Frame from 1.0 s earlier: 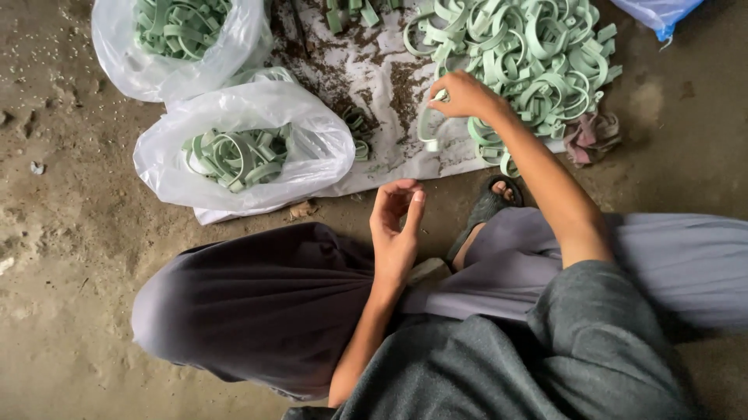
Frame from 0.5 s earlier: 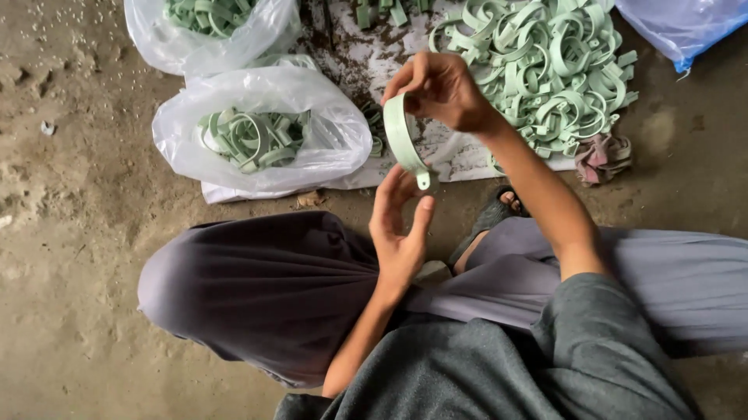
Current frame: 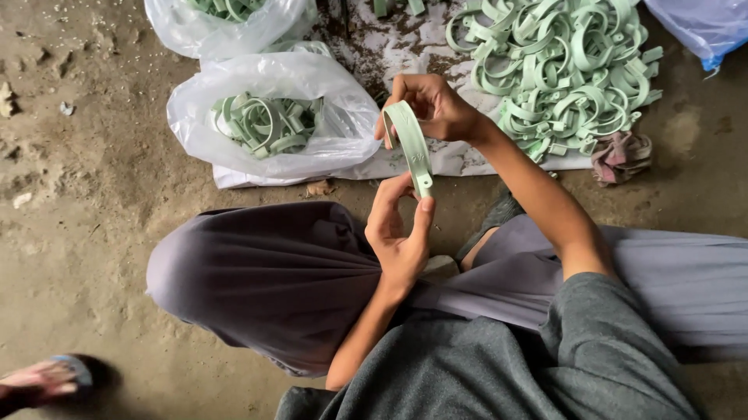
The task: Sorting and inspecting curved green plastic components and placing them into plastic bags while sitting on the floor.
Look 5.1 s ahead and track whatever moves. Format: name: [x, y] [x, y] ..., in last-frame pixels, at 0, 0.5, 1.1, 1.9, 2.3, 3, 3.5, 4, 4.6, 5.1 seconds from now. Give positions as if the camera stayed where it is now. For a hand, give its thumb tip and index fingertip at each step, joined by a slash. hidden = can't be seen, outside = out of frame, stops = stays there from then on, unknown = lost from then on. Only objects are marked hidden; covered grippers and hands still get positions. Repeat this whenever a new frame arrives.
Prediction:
curved green plastic clamp: [410, 142] [313, 113] [274, 122] hidden hidden hidden hidden hidden hidden hidden
curved green plastic clamp: hidden hidden hidden hidden hidden [479, 71] [443, 70] [380, 166] [377, 170] [287, 4]
left hand: [423, 197]/[413, 175] [405, 185]/[361, 160] [403, 182]/[383, 165] [401, 177]/[389, 163] [426, 181]/[422, 168] [440, 181]/[433, 170] [438, 197]/[405, 159] [392, 205]/[385, 181] [385, 215]/[380, 189] [359, 199]/[350, 175]
right hand: [393, 130]/[400, 118] [341, 109]/[358, 109] [296, 124]/[303, 119] [301, 47]/[274, 5] [471, 39]/[467, 24] [482, 80]/[489, 76] [448, 58]/[447, 65] [386, 128]/[370, 129] [372, 146]/[366, 131] outside/[296, 9]

